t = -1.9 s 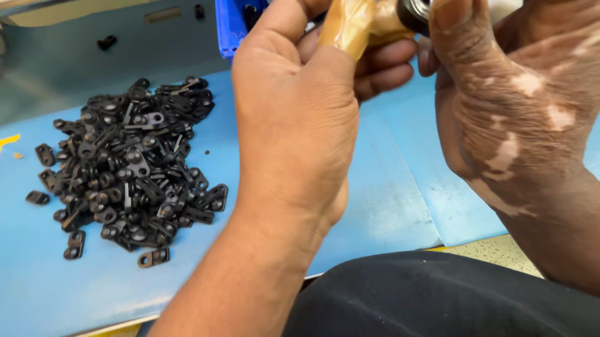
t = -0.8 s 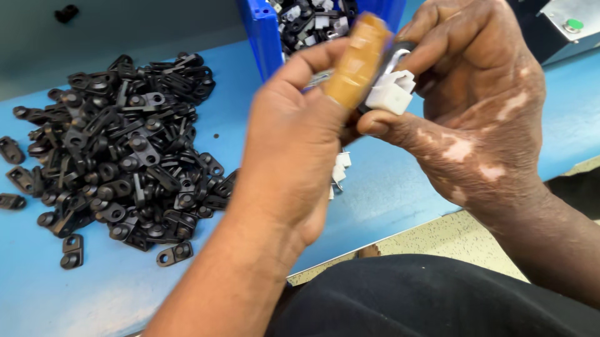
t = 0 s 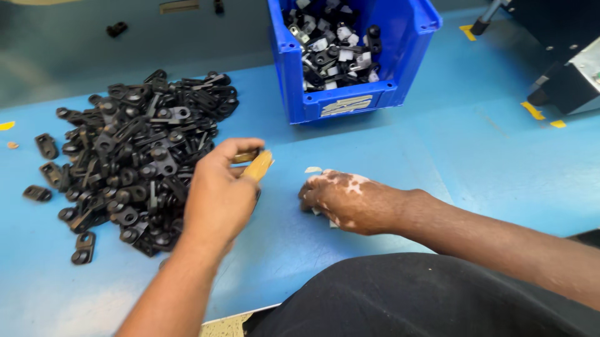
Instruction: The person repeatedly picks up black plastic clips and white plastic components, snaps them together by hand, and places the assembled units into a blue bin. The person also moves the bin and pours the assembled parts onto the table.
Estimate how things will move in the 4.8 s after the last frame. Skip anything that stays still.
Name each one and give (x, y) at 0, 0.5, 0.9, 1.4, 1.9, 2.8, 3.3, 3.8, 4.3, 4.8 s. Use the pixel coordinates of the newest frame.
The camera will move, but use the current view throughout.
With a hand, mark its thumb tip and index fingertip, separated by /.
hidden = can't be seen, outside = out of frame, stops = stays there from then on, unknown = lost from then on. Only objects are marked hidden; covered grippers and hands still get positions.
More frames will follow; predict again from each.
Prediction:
white plastic component: hidden (348, 149) (351, 128) (359, 143) (378, 130) (389, 104) (423, 78) (459, 59) (404, 56) (376, 113)
black plastic clip: hidden (296, 169) (342, 151) (339, 161) (361, 144) (360, 152) (369, 98) (386, 66) (384, 77) (381, 87)
left hand: (263, 171)/(260, 150) (286, 170)/(292, 155) (316, 151)/(328, 132) (315, 142)/(338, 148) (333, 135)/(352, 136) (354, 105)/(358, 76) (346, 79)/(340, 58) (353, 73)/(350, 43) (358, 45)/(346, 11) (350, 90)/(348, 65)
right hand: (324, 217)/(304, 203) (336, 158)/(343, 151) (348, 134)/(352, 127) (365, 158)/(363, 131) (381, 144)/(372, 115) (385, 135)/(414, 86) (381, 101)/(420, 59) (406, 70)/(408, 69) (378, 82)/(396, 40) (359, 146)/(403, 91)

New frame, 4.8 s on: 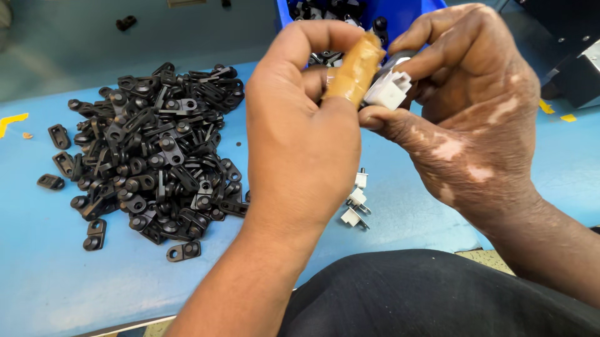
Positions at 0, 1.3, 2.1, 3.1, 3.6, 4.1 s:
white plastic component: (361, 179) (361, 143) (348, 118) (345, 82) (385, 70) (420, 74)
black plastic clip: hidden (317, 140) (324, 127) (325, 130) (344, 99) hidden
left hand: (362, 68)/(360, 43) (299, 147)/(309, 133) (309, 123)/(336, 133) (322, 76)/(323, 66) (322, 87)/(325, 76) (361, 67)/(347, 36)
right hand: (370, 124)/(416, 68) (366, 141)/(350, 124) (357, 129)/(348, 101) (342, 110)/(352, 63) (366, 100)/(388, 64) (381, 89)/(392, 62)

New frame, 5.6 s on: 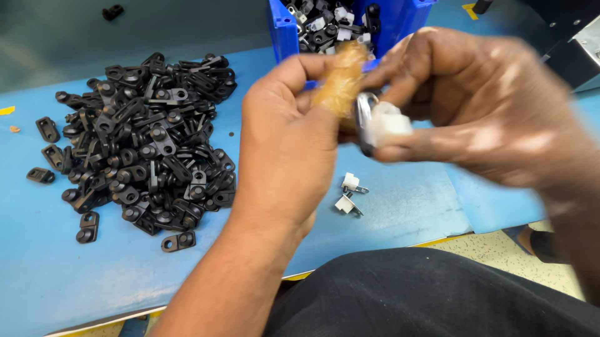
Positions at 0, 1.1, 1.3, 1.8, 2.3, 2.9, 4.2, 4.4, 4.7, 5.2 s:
white plastic component: (345, 203) (345, 203) (345, 203) (345, 203) (343, 170) (399, 89) hidden hidden hidden hidden
black plastic clip: hidden hidden hidden hidden hidden (360, 108) (399, 70) (403, 65) (421, 31) hidden
handful of black plastic clips: hidden (249, 153) (254, 132) stops
left hand: (342, 77)/(354, 71) (267, 164)/(239, 148) (166, 217)/(137, 200) (192, 200)/(179, 178) (250, 201)/(248, 176) (338, 108)/(366, 124) (372, 59)/(375, 45) (385, 33)/(384, 12) (375, 53)/(373, 32) (392, 47)/(379, 17)
right hand: (366, 156)/(372, 103) (336, 209)/(334, 177) (344, 200)/(340, 174) (341, 195)/(338, 173) (344, 185)/(338, 174) (397, 122)/(401, 91) (422, 69)/(462, 39) (427, 63)/(442, 45) (429, 64)/(446, 62) (420, 86)/(435, 41)

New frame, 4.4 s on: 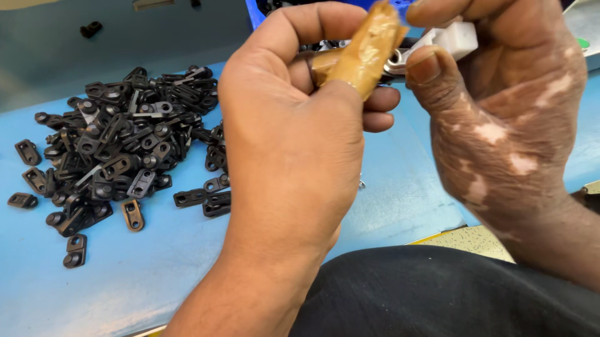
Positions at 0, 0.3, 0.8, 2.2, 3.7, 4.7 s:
white plastic component: (450, 39) (467, 47) (427, 49) hidden hidden hidden
black plastic clip: (392, 66) (407, 31) hidden hidden hidden hidden
white plastic component: (354, 175) (354, 175) (354, 175) (352, 168) (431, 79) (408, 112)
left hand: (372, 34)/(369, 13) (362, 55)/(359, 34) (379, 48)/(364, 19) (303, 166)/(311, 141) (348, 180)/(338, 162) (360, 115)/(364, 104)
right hand: (417, 63)/(430, 44) (418, 63)/(434, 60) (410, 85)/(422, 40) (351, 177)/(349, 160) (435, 81)/(437, 74) (407, 128)/(414, 109)

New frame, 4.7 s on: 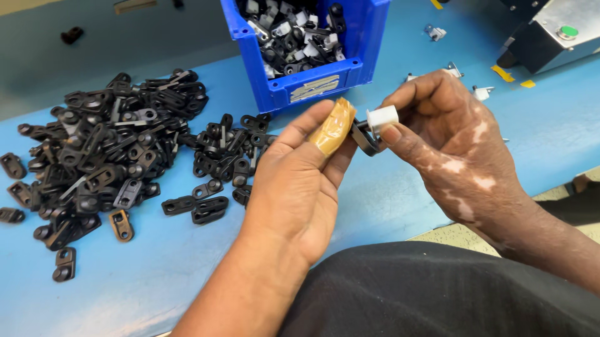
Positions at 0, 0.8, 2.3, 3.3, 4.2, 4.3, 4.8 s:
white plastic component: (382, 118) (350, 99) (435, 52) (413, 79) (385, 96) (388, 93) (392, 154)
black plastic clip: (366, 139) (353, 145) (385, 102) hidden (380, 67) (377, 89) (368, 148)
left hand: (337, 121)/(342, 109) (327, 129)/(326, 107) (360, 76)/(356, 45) (361, 30)/(350, 1) (344, 62)/(350, 30) (354, 61)/(358, 28) (309, 153)/(307, 132)
right hand: (385, 133)/(392, 112) (357, 121)/(347, 90) (399, 92)/(445, 33) (391, 93)/(403, 62) (363, 149)/(430, 65) (357, 143)/(422, 64) (376, 157)/(357, 124)

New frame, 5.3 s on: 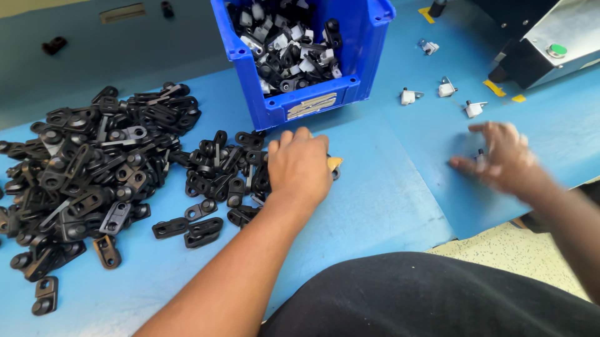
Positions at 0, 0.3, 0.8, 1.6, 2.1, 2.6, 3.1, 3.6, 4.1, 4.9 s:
white plastic component: (482, 161) hidden hidden hidden (410, 110) (370, 113) (380, 65) (379, 63) (392, 75) (440, 83)
white plastic component: (429, 47) (429, 47) (422, 49) (353, 163) (340, 156) stops
black plastic clip: hidden hidden hidden (321, 180) (313, 198) (348, 131) (382, 108) (365, 107) (361, 121) (368, 81)
left hand: (325, 161)/(324, 152) (332, 177)/(337, 161) (324, 187)/(326, 165) (304, 195)/(319, 162) (301, 181)/(309, 170) (322, 119)/(346, 127) (347, 90)/(355, 68) (338, 106)/(342, 55) (373, 37)/(359, 34) (336, 84)/(326, 62)
right hand: (449, 153)/(475, 121) (420, 115)/(459, 71) (406, 56)/(414, 45) (345, 179)/(340, 161) (396, 120)/(403, 111) (380, 126)/(380, 101) (390, 93)/(380, 63) (387, 100)/(392, 44) (383, 109)/(427, 52) (397, 111)/(411, 93)

